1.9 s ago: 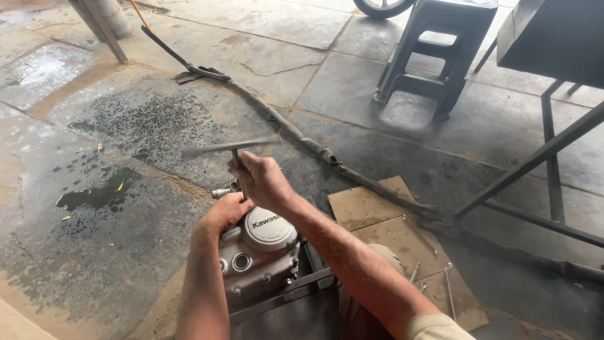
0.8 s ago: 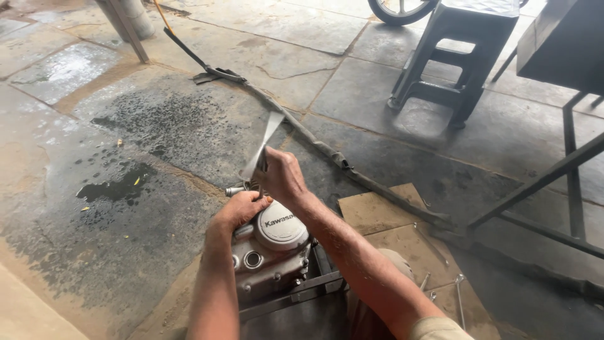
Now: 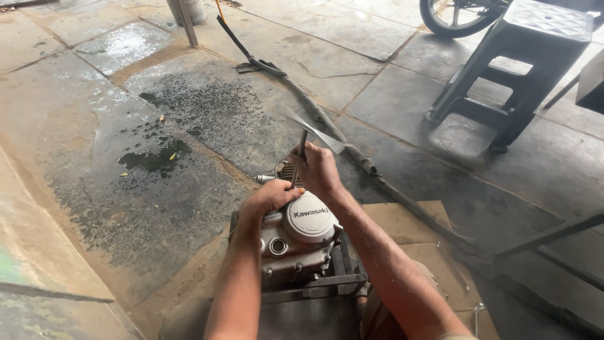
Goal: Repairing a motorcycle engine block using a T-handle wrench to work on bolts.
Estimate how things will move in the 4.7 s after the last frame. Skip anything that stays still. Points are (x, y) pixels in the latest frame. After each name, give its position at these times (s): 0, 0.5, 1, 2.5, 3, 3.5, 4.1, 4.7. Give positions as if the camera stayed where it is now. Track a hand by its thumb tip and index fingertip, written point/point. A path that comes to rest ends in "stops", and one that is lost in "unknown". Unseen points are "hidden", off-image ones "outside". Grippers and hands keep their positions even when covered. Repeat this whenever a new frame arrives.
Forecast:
metal T-handle wrench: (302, 146) (299, 147) (300, 150) (294, 146) (312, 142) (313, 135) (310, 142) (314, 141)
left hand: (304, 192)/(296, 197) (303, 192)/(295, 198) (302, 191)/(297, 196) (299, 194)/(295, 195) (268, 197)/(271, 194) stops
right hand: (290, 157)/(292, 157) (288, 160)/(291, 156) (289, 162)/(301, 161) (289, 155)/(295, 160) (301, 150)/(306, 152) (304, 140)/(305, 143) (299, 146)/(299, 149) (303, 148)/(300, 146)

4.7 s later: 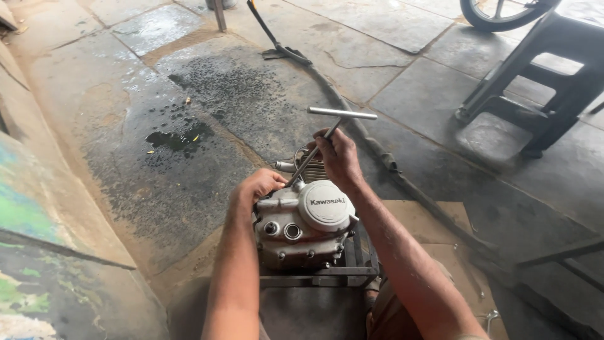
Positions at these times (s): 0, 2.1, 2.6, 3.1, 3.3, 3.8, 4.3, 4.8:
metal T-handle wrench: (329, 133) hidden hidden hidden (322, 112) (292, 130) (281, 138) (282, 132)
left hand: (285, 186)/(289, 185) (329, 158)/(325, 156) (331, 162)/(327, 161) (319, 162)/(310, 159) (315, 173)/(307, 169) (302, 178)/(296, 174) (292, 185)/(289, 174) (287, 192)/(280, 188)

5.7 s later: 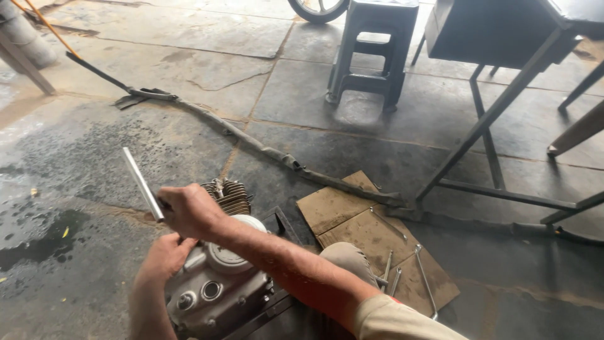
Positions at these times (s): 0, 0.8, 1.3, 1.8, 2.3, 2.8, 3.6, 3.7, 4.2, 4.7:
metal T-handle wrench: (154, 196) (178, 179) (151, 197) (158, 190) (166, 185) (165, 190) (164, 191) (164, 192) (165, 186) (172, 173)
left hand: (195, 239)/(191, 238) (201, 231)/(201, 230) (202, 230)/(200, 227) (204, 230)/(202, 231) (203, 229)/(201, 232) (203, 229)/(201, 230) (203, 229)/(203, 230) (203, 229)/(203, 229) (203, 226)/(199, 229) (182, 234)/(183, 235)
right hand: (147, 214)/(162, 209) (140, 181)/(153, 179) (147, 215)/(161, 214) (152, 211)/(149, 201) (154, 210)/(155, 188) (157, 207)/(157, 200) (163, 187)/(150, 188) (156, 189)/(150, 187) (147, 190)/(154, 190) (161, 181)/(159, 180)

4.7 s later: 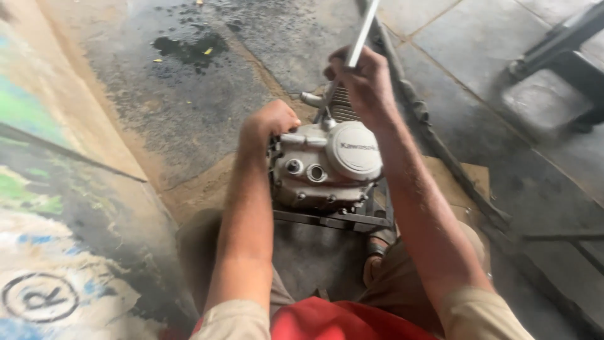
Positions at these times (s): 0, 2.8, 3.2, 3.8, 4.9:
metal T-handle wrench: (346, 61) hidden hidden hidden (328, 49)
left hand: (299, 125)/(297, 127) (333, 73)/(335, 77) unknown

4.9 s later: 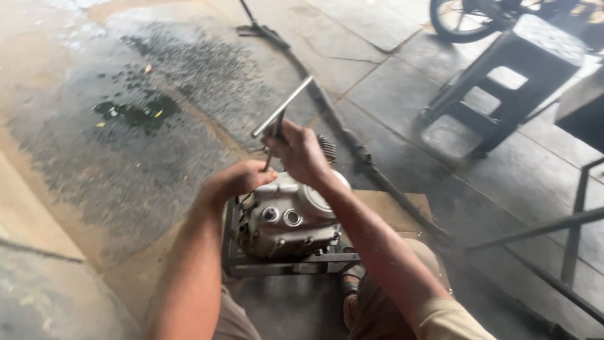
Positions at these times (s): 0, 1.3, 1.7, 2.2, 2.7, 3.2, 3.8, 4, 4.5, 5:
metal T-handle wrench: (277, 127) (279, 123) (288, 130) (304, 128) (282, 145) (286, 129) (273, 131) (281, 127) stops
left hand: (276, 177)/(274, 181) (279, 173)/(273, 179) (283, 173)/(283, 175) (282, 191)/(281, 188) (277, 201)/(279, 194) (285, 191)/(276, 185) (283, 171)/(277, 169) (284, 177)/(277, 175) (286, 181)/(276, 177) (283, 178)/(275, 164)
right hand: (267, 142)/(268, 136) (276, 96)/(273, 106) (284, 114)/(281, 118) (305, 106)/(294, 110) (277, 143)/(265, 136) (270, 141)/(262, 128) (259, 147)/(250, 135) (267, 144)/(272, 135) (256, 144)/(257, 139) (266, 149)/(258, 125)

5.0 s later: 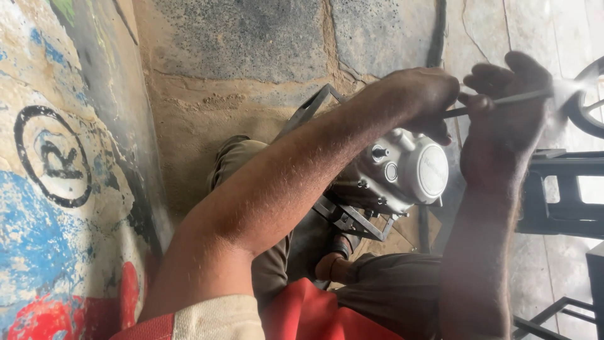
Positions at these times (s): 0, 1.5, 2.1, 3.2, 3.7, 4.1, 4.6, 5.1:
metal T-handle wrench: (514, 98) (525, 113) (501, 109) (508, 128) (488, 125) (466, 124) (468, 125) (471, 135)
left hand: (441, 141)/(441, 120) (452, 150)/(440, 141) (446, 144)/(431, 139) (457, 162)/(443, 146) (440, 164)/(435, 148) (417, 168)/(410, 156) (424, 159)/(411, 152) (428, 172)/(420, 160)
right hand: (482, 104)/(509, 72) (550, 147)/(540, 92) (569, 141)/(518, 100) (526, 138)/(524, 121) (484, 132)/(493, 117) (484, 146)/(496, 115) (477, 139)/(487, 117) (477, 144)/(476, 120)

